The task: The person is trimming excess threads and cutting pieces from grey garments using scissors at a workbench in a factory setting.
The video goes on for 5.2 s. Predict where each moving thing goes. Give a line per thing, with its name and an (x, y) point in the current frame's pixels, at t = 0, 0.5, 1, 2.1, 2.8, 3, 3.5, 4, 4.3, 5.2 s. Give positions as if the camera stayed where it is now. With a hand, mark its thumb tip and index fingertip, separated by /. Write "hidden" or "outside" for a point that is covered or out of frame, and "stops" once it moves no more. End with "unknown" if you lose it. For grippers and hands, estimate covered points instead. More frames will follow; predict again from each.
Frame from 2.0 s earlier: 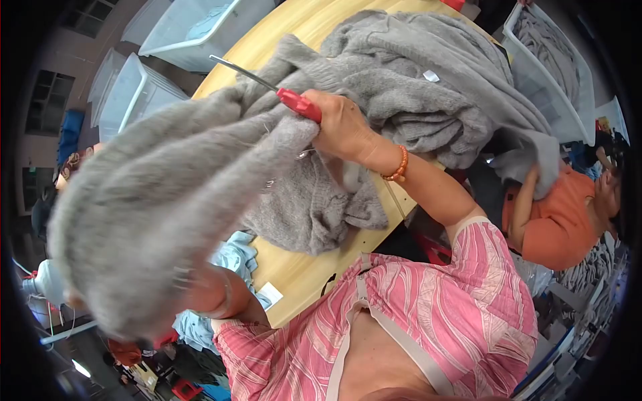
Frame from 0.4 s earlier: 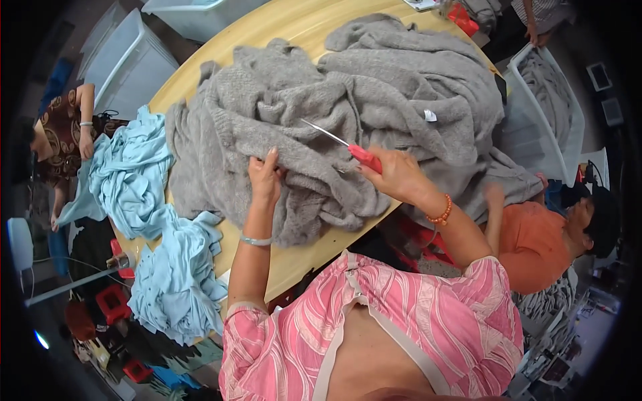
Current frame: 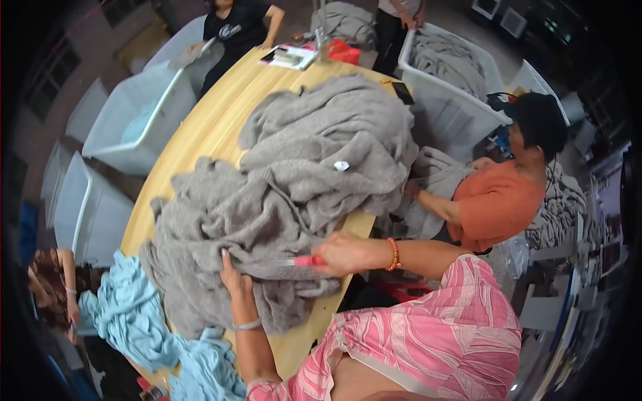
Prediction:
red-handled scissors: (297, 261) (308, 261) (314, 272) hidden (347, 124) (343, 140) (355, 112) (351, 121) stops
grey knit cardigan: (261, 236) (252, 240) (240, 252) (322, 214) (335, 120) (339, 116) (329, 126) stops
left hand: (224, 252)/(227, 246) (227, 256)/(232, 246) (252, 264)/(254, 272) (355, 283)/(364, 273) (367, 140)/(347, 122) (344, 169)/(326, 143) (291, 247)/(274, 225) (286, 231)/(276, 221) stops
right hand: (317, 272)/(324, 261) (325, 273)/(334, 262) (332, 287)/(337, 276) (325, 241)/(316, 234) (352, 134)/(352, 129) (347, 141)/(346, 135) (349, 124)/(356, 126) (360, 133)/(361, 128) stops

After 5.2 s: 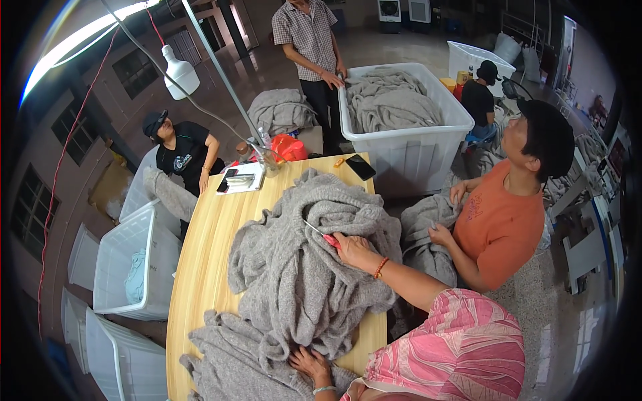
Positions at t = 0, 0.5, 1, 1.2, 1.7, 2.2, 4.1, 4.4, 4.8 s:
red-handled scissors: (325, 237) (325, 241) (329, 236) (332, 234) (335, 237) (352, 372) outside (280, 378) (346, 380)
grey knit cardigan: (306, 269) (306, 269) (303, 262) (302, 258) (300, 256) (315, 243) stops
grey knit cardigan: (239, 363) (239, 363) (239, 363) (239, 363) (239, 363) outside outside outside outside
heap of grey knit garments: (313, 256) (313, 256) (316, 267) (317, 265) (313, 270) (319, 262) stops
left hand: (313, 352)/(301, 347) (316, 349)/(300, 346) (277, 290)/(260, 283) (291, 305)/(277, 294) (310, 386)/(285, 384) (322, 379)/(316, 373) outside outside outside/(153, 392)
right hand: (339, 245)/(338, 239) (340, 249)/(340, 241) (342, 246)/(338, 232) (342, 246)/(339, 232) (342, 252)/(336, 232) (369, 371)/(359, 362) outside (288, 390)/(268, 384) (368, 387)/(347, 381)

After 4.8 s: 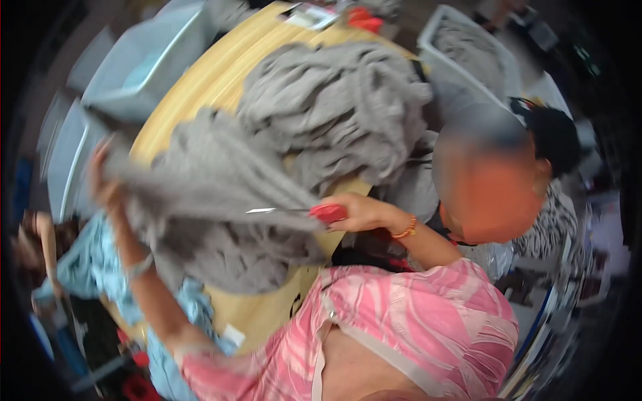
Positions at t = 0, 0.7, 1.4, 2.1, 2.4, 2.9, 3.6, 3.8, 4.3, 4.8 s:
red-handled scissors: (313, 212) (329, 208) (256, 216) (249, 226) (272, 218) (290, 216) (297, 227) (291, 230) (288, 225) (284, 217)
grey knit cardigan: (226, 195) (239, 189) (248, 192) (246, 187) (240, 184) (234, 189) (235, 187) (230, 188) (236, 186) (237, 184)
left hand: (111, 172)/(105, 146) (227, 189)/(233, 192) (248, 218)/(250, 217) (200, 199)/(200, 185) (155, 122)/(154, 105) (228, 202)/(226, 203) (247, 212)/(245, 211) (243, 216)/(244, 213) (222, 200)/(225, 197) (231, 208)/(234, 207)
right hand: (329, 232)/(313, 213) (340, 218)/(334, 207) (276, 225)/(272, 218) (272, 232)/(270, 225) (280, 226)/(275, 220) (303, 228)/(304, 220) (317, 238)/(319, 227) (314, 239)/(314, 229) (306, 234)/(308, 224) (304, 228)/(306, 220)

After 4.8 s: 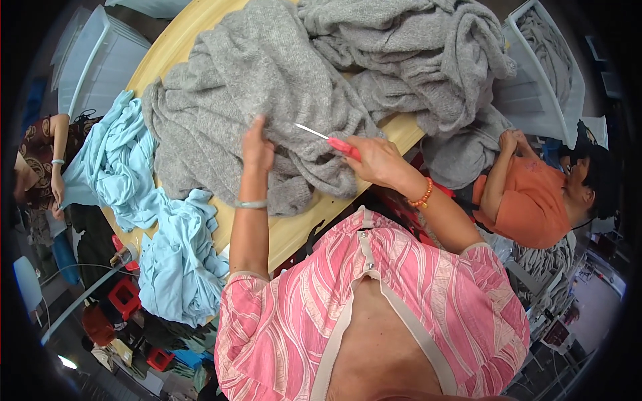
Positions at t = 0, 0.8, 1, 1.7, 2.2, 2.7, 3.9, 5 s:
red-handled scissors: (330, 140) (377, 149) (383, 174) (400, 157) (418, 166) (425, 165) (376, 172) (373, 182)
grey knit cardigan: (279, 90) (284, 82) (291, 86) (302, 80) (311, 77) outside hidden hidden
left hand: (266, 116)/(270, 116) (313, 145)/(315, 143) (321, 140)/(323, 142) (350, 154)/(355, 122) (331, 111)/(341, 93) unknown
right hand: (350, 159)/(354, 152) (385, 174)/(391, 164) (397, 193)/(403, 184) (408, 179)/(413, 176) (422, 186)/(426, 182) (431, 185)/(435, 179) (385, 193)/(395, 185) (384, 204)/(392, 196)

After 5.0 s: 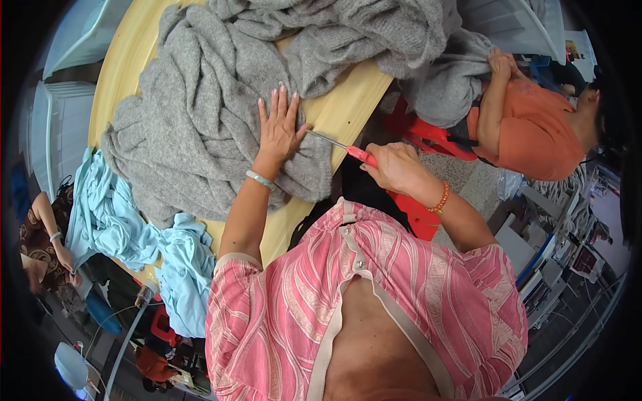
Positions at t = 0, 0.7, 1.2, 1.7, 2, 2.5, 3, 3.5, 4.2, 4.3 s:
red-handled scissors: (348, 149) (355, 166) (362, 149) (319, 93) (200, 144) outside outside (355, 6) (384, 72) (379, 75)
grey knit cardigan: (226, 110) (221, 119) (226, 130) (241, 128) (226, 111) (248, 95) (267, 56) (267, 53) (257, 63) (254, 63)
left hand: (308, 123)/(296, 93) (303, 172)/(298, 146) (283, 182)/(269, 172) (308, 166)/(295, 161) (306, 146)/(288, 140) (333, 139)/(291, 133) (337, 90)/(291, 88) (315, 83)/(315, 81) (346, 98)/(347, 94) (296, 76)/(306, 68)
right hand: (366, 169)/(374, 159) (376, 181)/(382, 171) (374, 165)/(380, 154) (338, 114)/(329, 93) (235, 160)/(213, 125) outside (369, 6)/outside (370, 29)/(373, 17) (398, 90)/(405, 79) (395, 92)/(402, 80)

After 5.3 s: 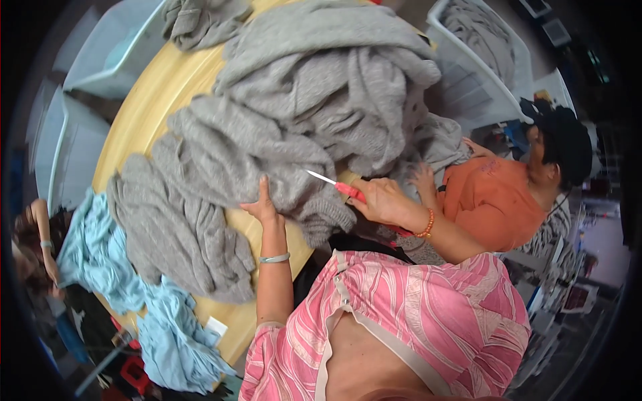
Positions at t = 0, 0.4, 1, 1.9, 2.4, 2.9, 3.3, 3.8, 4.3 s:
red-handled scissors: (338, 185) (375, 178) (399, 189) (301, 230) (312, 232) (290, 239) (261, 215) (251, 206) (267, 220)
grey knit cardigan: (251, 160) (252, 137) (346, 42) (319, 96) stops
grey knit cardigan: (176, 231) (176, 231) (176, 231) (175, 241) (188, 233) (169, 244) (177, 216) (174, 209) (172, 211)
left hand: (260, 179)/(242, 186) (199, 142)/(209, 127) (350, 38)/(336, 37) (244, 253)/(232, 237) (176, 263)/(165, 249) (228, 233)/(217, 215) (229, 201)/(221, 184) (226, 192)/(215, 177) (231, 216)/(219, 197)
right hand: (352, 201)/(356, 189) (381, 197)/(387, 186) (401, 207)/(407, 200) (314, 245)/(317, 232) (322, 249)/(329, 239) (303, 253)/(310, 243) (280, 229)/(287, 220) (271, 217)/(278, 209) (285, 234)/(292, 225)

